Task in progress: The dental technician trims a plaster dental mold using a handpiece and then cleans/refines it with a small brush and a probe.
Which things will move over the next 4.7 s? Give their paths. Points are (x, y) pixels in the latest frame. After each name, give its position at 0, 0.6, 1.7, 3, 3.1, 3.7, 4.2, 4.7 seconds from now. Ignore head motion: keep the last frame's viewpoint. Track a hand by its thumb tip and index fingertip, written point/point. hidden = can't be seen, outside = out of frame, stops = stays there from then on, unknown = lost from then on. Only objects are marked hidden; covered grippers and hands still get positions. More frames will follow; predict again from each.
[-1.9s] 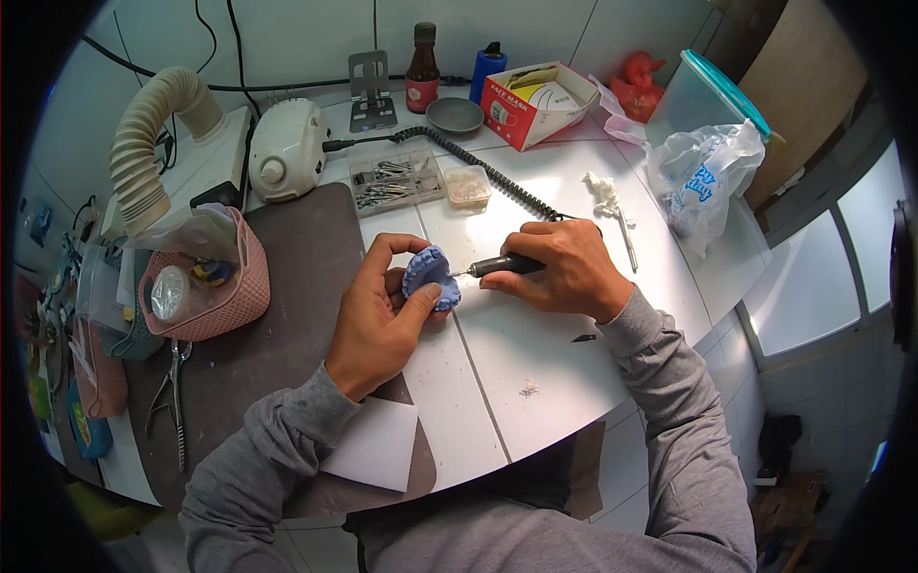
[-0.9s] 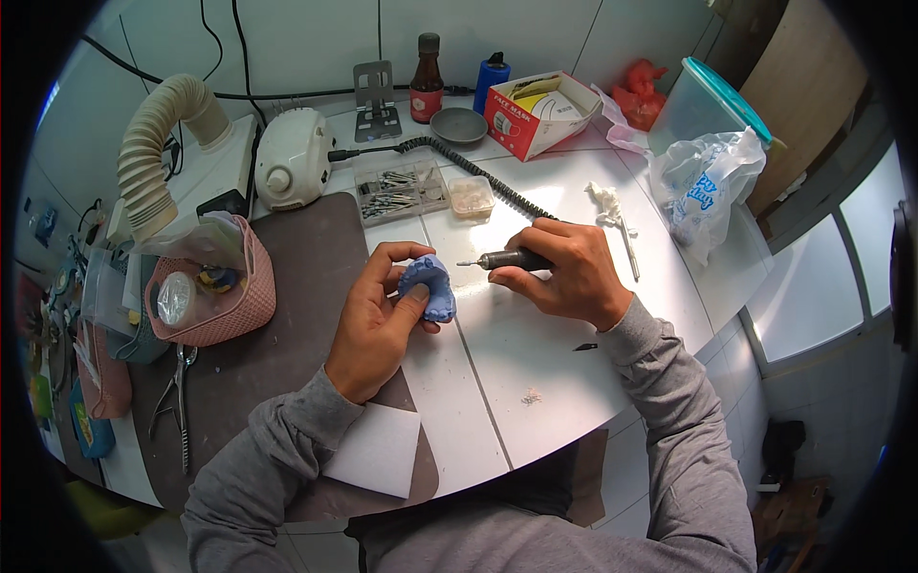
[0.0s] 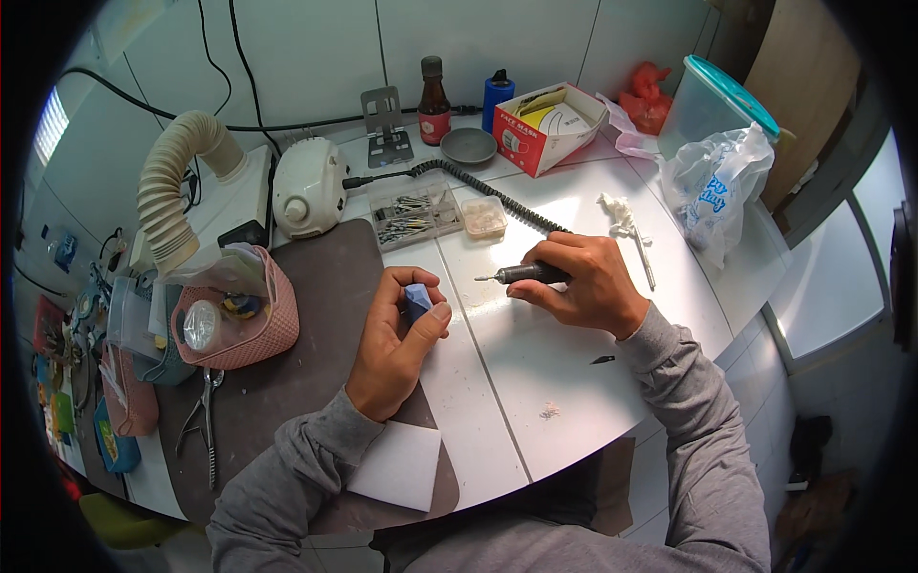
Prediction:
blue dental mold: (417, 299) (423, 305) (427, 307) (429, 310) (428, 309) (429, 309) stops
left hand: (444, 308)/(433, 281) (453, 317)/(439, 286) (458, 321)/(445, 287) (461, 323)/(445, 289) (461, 323)/(445, 289) (461, 324)/(446, 287) (468, 326)/(451, 292) (468, 331)/(462, 286)

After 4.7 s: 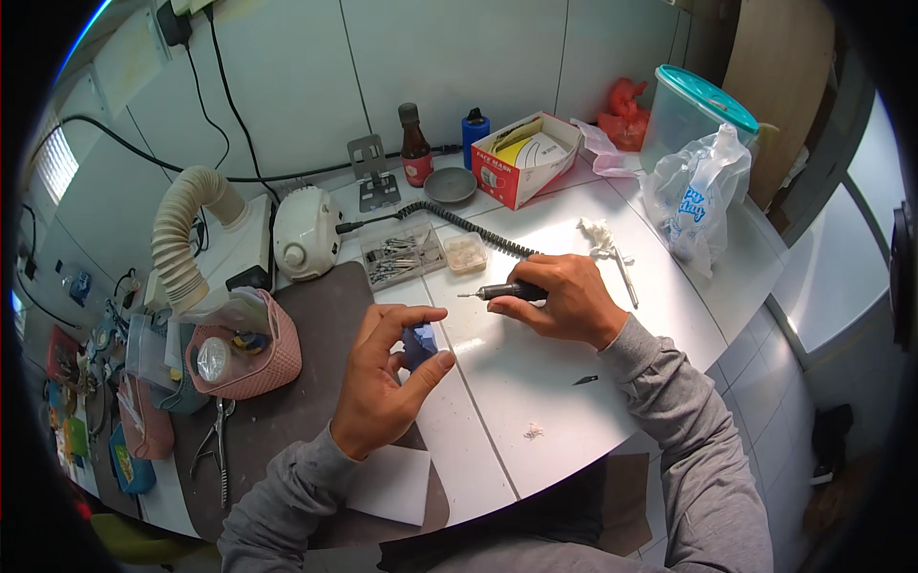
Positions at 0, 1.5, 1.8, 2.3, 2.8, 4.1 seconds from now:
blue dental mold: (419, 344) (357, 330) stops
left hand: (451, 358)/(444, 318) (322, 243)/(289, 210) (319, 248)/(294, 215) stops

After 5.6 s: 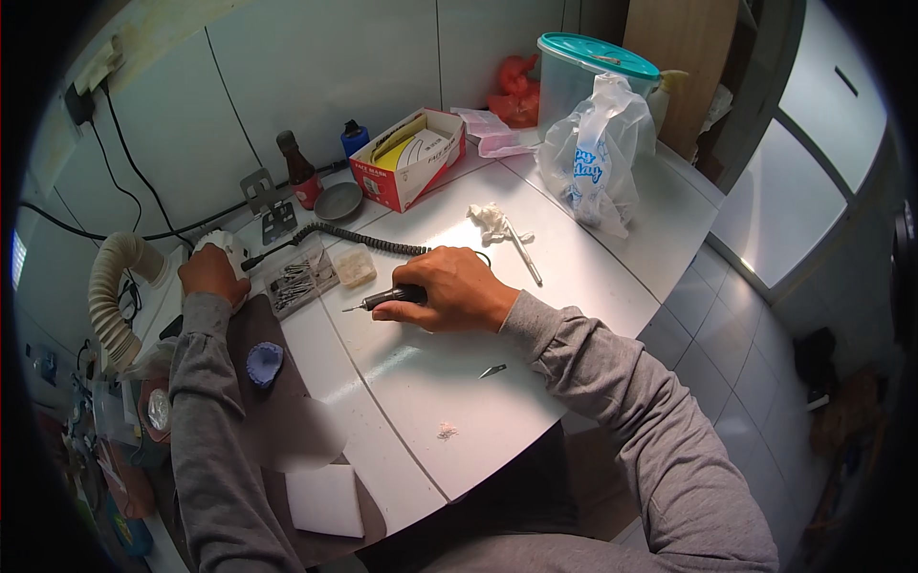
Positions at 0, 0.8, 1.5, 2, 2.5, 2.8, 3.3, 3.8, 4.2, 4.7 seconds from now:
blue dental mold: (264, 362) (264, 362) (264, 362) (271, 363) (327, 333) (332, 331) (335, 334) (292, 306) (298, 300) (310, 316)
black rotary handpiece with coiled cord: (403, 294) (402, 294) (406, 295) (410, 293) (408, 296) (406, 301) (405, 311) (404, 288) (420, 287) (405, 286)
left hand: (239, 285)/(214, 262) (240, 278)/(213, 261) (272, 364)/(250, 308) (286, 392)/(259, 329) (361, 365)/(318, 309) (379, 365)/(330, 295) (378, 368)/(342, 310) (252, 298)/(314, 287) (243, 291)/(320, 282) (314, 355)/(319, 277)
right hand: (377, 319)/(418, 302) (377, 319)/(417, 299) (377, 322)/(417, 304) (392, 314)/(421, 295) (395, 319)/(417, 295) (394, 327)/(417, 300) (398, 336)/(417, 307) (412, 301)/(405, 279) (419, 296)/(406, 267) (516, 366)/(509, 360)

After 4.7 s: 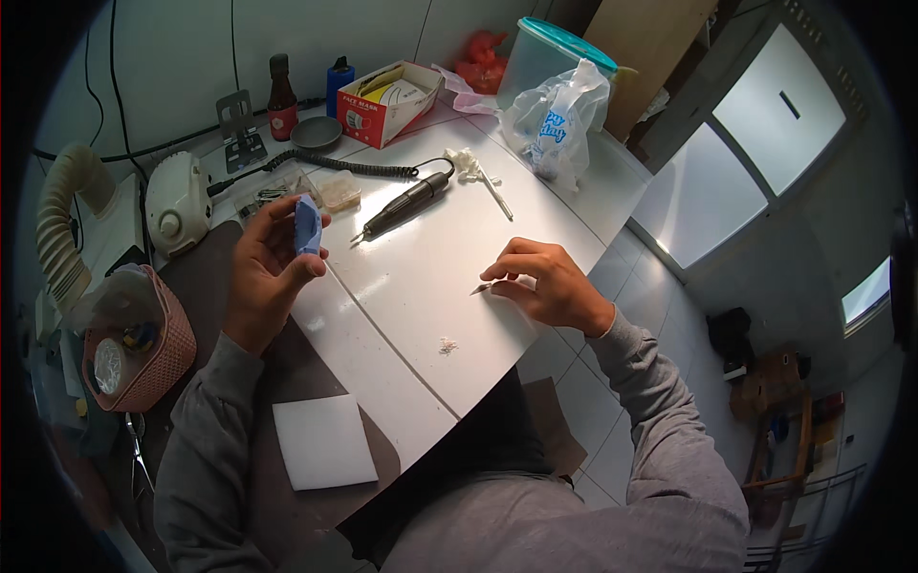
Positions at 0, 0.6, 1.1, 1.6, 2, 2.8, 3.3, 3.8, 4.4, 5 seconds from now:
blue dental mold: (307, 228) (370, 282) (340, 260) (326, 242) (324, 243) (312, 254) (317, 262) (320, 266) stops
small metal scalpel blade: (482, 288) (521, 335) (507, 286) (340, 201) (352, 202) (347, 237) (343, 244) stops
left hand: (321, 263)/(306, 196) (389, 337)/(371, 247) (377, 304)/(346, 221) (345, 274)/(309, 217) (336, 277)/(309, 219) (328, 271)/(314, 232) (332, 278)/(326, 248) (334, 280)/(328, 249) (335, 278)/(332, 252) (337, 279)/(335, 253)
right hand: (493, 290)/(488, 284) (536, 352)/(524, 336) (519, 282)/(502, 273) (362, 204)/(346, 194) (372, 215)/(362, 199) (367, 240)/(359, 232) (363, 249)/(355, 242) (363, 253)/(354, 242) (366, 255)/(351, 246) (367, 259)/(350, 249)

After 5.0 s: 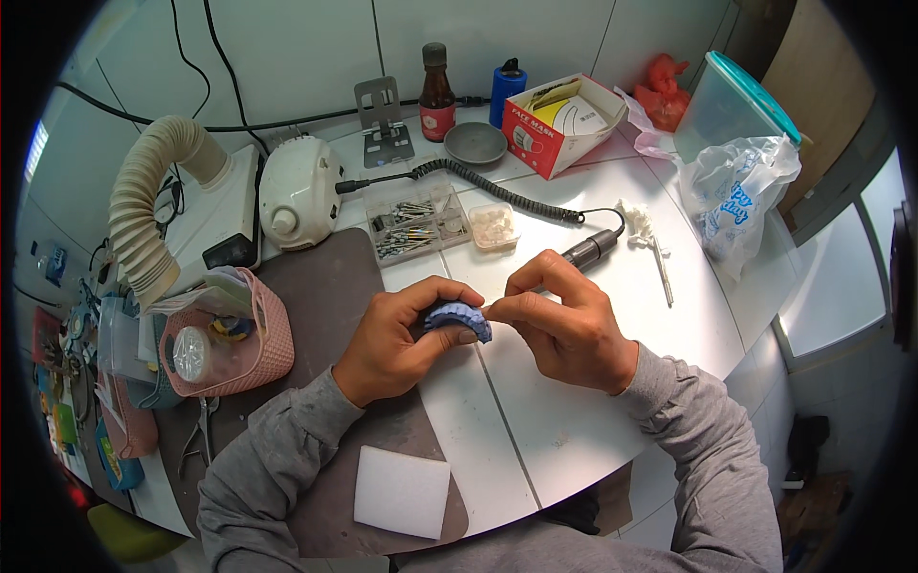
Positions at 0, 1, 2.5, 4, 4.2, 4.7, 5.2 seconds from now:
blue dental mold: (459, 318) (462, 325) (457, 324) (478, 325) (475, 322) stops
small metal scalpel blade: (483, 311) (489, 315) (491, 313) (490, 298) (492, 293) (489, 311) (487, 310)
left hand: (471, 332)/(476, 302) (475, 338)/(481, 309) (474, 344)/(483, 308) (477, 367)/(480, 294) (478, 369)/(477, 292) stops
right hand: (511, 320)/(496, 311) (513, 318)/(500, 311) (511, 316)/(507, 312) (507, 302)/(505, 292) (508, 304)/(504, 293) (503, 320)/(504, 309) (502, 319)/(502, 307)

